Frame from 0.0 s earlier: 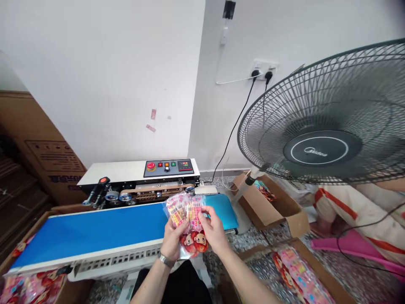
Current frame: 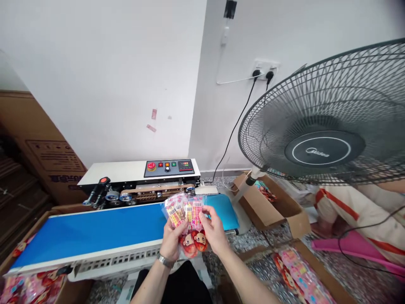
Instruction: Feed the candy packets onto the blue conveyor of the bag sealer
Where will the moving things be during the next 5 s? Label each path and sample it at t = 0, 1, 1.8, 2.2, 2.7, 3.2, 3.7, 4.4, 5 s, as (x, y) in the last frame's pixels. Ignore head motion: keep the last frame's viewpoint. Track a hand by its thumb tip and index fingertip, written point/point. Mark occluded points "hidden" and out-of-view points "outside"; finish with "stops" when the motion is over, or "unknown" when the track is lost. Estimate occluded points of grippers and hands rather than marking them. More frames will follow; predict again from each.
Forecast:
bunch of pink candy packets: (182, 221) (168, 217) (170, 220) (170, 222) (172, 225) (174, 225) stops
pink cartoon candy packet: (197, 224) hidden (80, 225) (80, 225) hidden hidden hidden hidden hidden
pink cartoon candy packet: hidden (181, 228) (181, 235) (182, 237) (202, 212) (187, 215) (187, 215) (187, 215) hidden
pink cartoon candy packet: hidden hidden hidden hidden hidden hidden (198, 210) (156, 215) (114, 221)
left hand: (187, 220)/(184, 211) (176, 220)/(171, 212) (180, 225)/(174, 216) (180, 226)/(174, 217) (177, 223)/(171, 214) (177, 224)/(172, 213) (176, 224)/(171, 217) (178, 225)/(174, 215) (178, 225)/(175, 215)
right hand: (200, 213)/(200, 210) (185, 215)/(185, 215) (186, 216)/(183, 211) (186, 216)/(185, 208) (204, 199)/(205, 200) (191, 199)/(190, 197) (205, 197)/(203, 199) (187, 208)/(185, 210) (194, 203)/(191, 205)

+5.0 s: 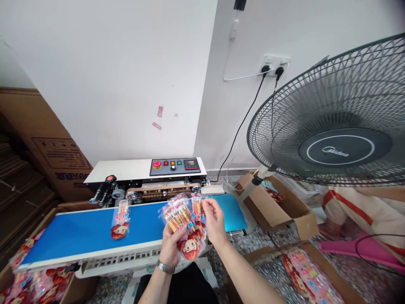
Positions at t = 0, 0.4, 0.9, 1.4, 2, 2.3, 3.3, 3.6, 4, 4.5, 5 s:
pink cartoon candy packet: (198, 215) (214, 208) (182, 212) (144, 216) (144, 216) hidden hidden hidden hidden hidden hidden
pink cartoon candy packet: hidden hidden hidden (212, 207) (176, 212) (150, 215) hidden hidden hidden hidden hidden
pink cartoon candy packet: hidden hidden hidden hidden hidden (206, 214) (149, 216) (149, 216) (149, 216) hidden hidden
pink cartoon candy packet: hidden hidden hidden hidden hidden hidden hidden hidden (212, 209) (183, 201) (183, 201)
left hand: (186, 225)/(182, 214) (183, 225)/(180, 216) (183, 224)/(180, 213) (180, 223)/(176, 215) (186, 224)/(181, 214) (183, 224)/(177, 215) (192, 229)/(188, 220) (192, 228)/(187, 218) (188, 226)/(184, 219) (188, 224)/(184, 215) (186, 224)/(181, 215)
right hand: (203, 203)/(199, 204) (216, 196)/(215, 195) (199, 201)/(195, 196) (217, 195)/(214, 197) (194, 206)/(192, 206) (213, 197)/(209, 198) (192, 208)/(188, 203) (200, 208)/(196, 201) (214, 196)/(211, 198) (194, 208)/(192, 210) (217, 193)/(215, 196)

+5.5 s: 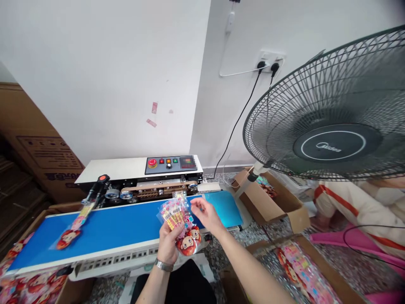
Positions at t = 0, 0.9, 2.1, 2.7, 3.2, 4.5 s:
bunch of pink candy packets: (180, 225) (182, 226) (179, 224) (179, 223) (183, 229) (191, 225)
pink cartoon candy packet: hidden hidden (190, 227) (191, 229) (209, 204) (88, 225)
right hand: (193, 204)/(191, 202) (197, 199)/(195, 196) (190, 214)/(187, 202) (192, 211)/(191, 202) (207, 192)/(209, 191) (194, 219)/(193, 216)

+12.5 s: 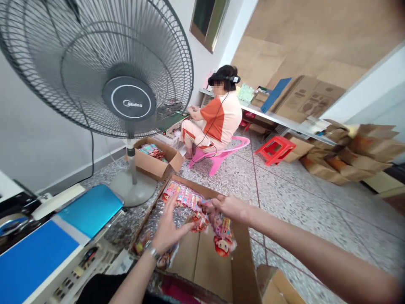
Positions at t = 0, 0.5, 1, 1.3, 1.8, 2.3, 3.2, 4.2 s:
bunch of pink candy packets: (220, 230) (180, 243) (127, 231) (119, 238) (95, 250) outside outside outside
pink cartoon candy packet: hidden hidden hidden hidden hidden (14, 282) (34, 242) hidden
left hand: (188, 225)/(179, 199) (177, 230)/(160, 212) (134, 226)/(117, 213) (129, 233)/(113, 222) (102, 245)/(85, 228) outside outside outside
right hand: (217, 206)/(214, 206) (158, 213)/(156, 216) (159, 208)/(157, 197) (139, 218)/(127, 215) (100, 235)/(103, 232) (39, 236)/(45, 230) (39, 223)/(41, 214) (6, 272)/(17, 260)

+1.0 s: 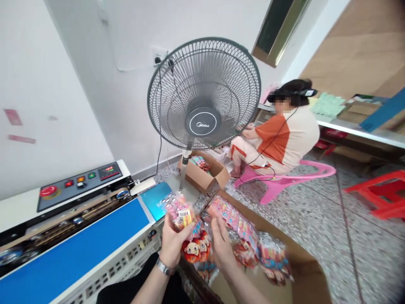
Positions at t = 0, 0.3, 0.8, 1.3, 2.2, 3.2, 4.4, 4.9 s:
bunch of pink candy packets: (187, 225) (181, 228) (166, 229) (114, 216) (104, 236) (100, 230) (108, 234) (110, 227)
pink cartoon candy packet: hidden hidden hidden (131, 227) (132, 207) outside hidden hidden
pink cartoon candy packet: hidden hidden hidden hidden hidden (124, 228) hidden (32, 270)
left hand: (193, 223)/(180, 207) (188, 227)/(177, 213) (171, 227)/(161, 210) (122, 219)/(117, 212) (101, 229)/(95, 225) (112, 226)/(102, 221) (111, 227)/(100, 223) (123, 227)/(114, 219)
right hand: (214, 216)/(210, 205) (197, 218)/(187, 212) (170, 219)/(170, 218) (141, 204)/(141, 202) (134, 197)/(135, 191) (124, 219)/(128, 215) (121, 209)/(119, 198) (126, 215)/(126, 210)

